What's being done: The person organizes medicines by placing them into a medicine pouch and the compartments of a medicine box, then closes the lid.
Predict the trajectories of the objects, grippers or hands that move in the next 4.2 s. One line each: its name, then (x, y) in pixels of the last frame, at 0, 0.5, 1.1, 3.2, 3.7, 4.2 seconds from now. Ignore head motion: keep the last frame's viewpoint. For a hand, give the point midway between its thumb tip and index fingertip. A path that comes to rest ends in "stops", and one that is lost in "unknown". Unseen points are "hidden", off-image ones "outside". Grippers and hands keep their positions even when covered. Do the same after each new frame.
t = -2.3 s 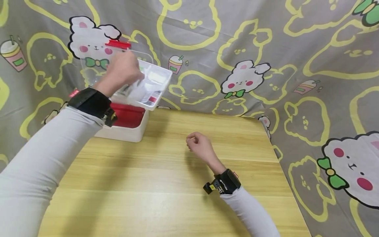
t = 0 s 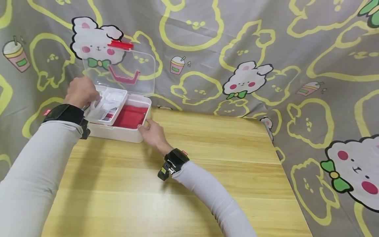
white compartment tray of medicines: (101, 105) (102, 106) (102, 107) (162, 131) stops
white medicine box with clear lid and red handle: (114, 118) (114, 119) (114, 118) (111, 118) (121, 121) (132, 124)
right hand: (142, 121) (142, 122) (142, 122) (144, 121) (156, 124) (166, 128)

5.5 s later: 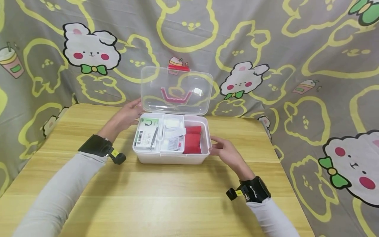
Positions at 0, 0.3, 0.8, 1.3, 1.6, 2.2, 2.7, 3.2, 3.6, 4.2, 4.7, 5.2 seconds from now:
white medicine box with clear lid and red handle: (172, 140) (172, 140) (174, 141) (174, 140) (174, 140) (174, 140) (174, 139) (176, 137) (177, 135) (176, 129) stops
left hand: (143, 99) (144, 100) (144, 100) (145, 100) (140, 96) (142, 96) (137, 108) (138, 120) (140, 128) (143, 120) (151, 118) (171, 125)
right hand: (209, 144) (211, 143) (217, 94) (211, 79) (216, 82) (219, 92) (218, 112) (216, 131) (216, 141) (212, 136) (211, 132) (190, 127)

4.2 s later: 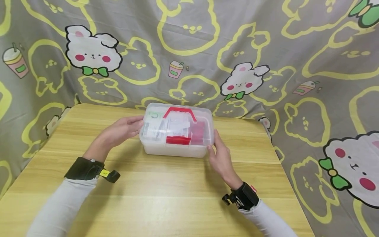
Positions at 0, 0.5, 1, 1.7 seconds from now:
left hand: (144, 121) (151, 119) (172, 126) unknown
right hand: (212, 137) (211, 133) (191, 128) unknown

